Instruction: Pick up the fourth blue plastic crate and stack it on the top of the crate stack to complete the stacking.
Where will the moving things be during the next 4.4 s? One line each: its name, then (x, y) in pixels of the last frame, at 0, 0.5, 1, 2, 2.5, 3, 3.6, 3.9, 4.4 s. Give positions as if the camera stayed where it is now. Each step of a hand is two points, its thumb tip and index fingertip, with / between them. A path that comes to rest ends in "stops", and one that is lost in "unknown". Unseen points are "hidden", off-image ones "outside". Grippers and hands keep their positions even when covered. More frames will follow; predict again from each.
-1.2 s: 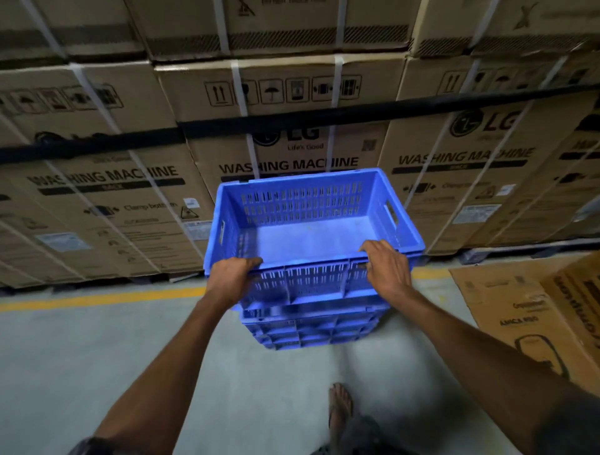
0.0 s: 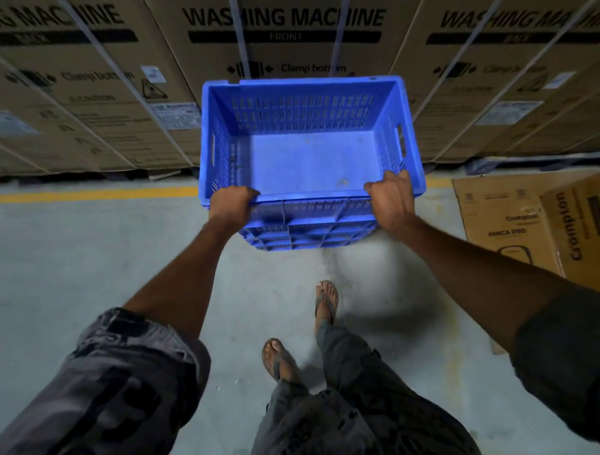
left hand: (251, 207)/(255, 196) (250, 208)/(253, 198) (249, 211)/(252, 204) (287, 210)/(278, 189) (246, 184)/(236, 162) (224, 174)/(206, 133) (215, 171)/(221, 157) (231, 168)/(228, 154) (257, 189)/(248, 210)
right hand: (383, 201)/(378, 199) (388, 208)/(380, 205) (388, 204)/(381, 201) (334, 203)/(341, 194) (315, 186)/(324, 187) (272, 193)/(276, 178) (293, 207)/(272, 173) (282, 179)/(283, 177) (317, 182)/(329, 193)

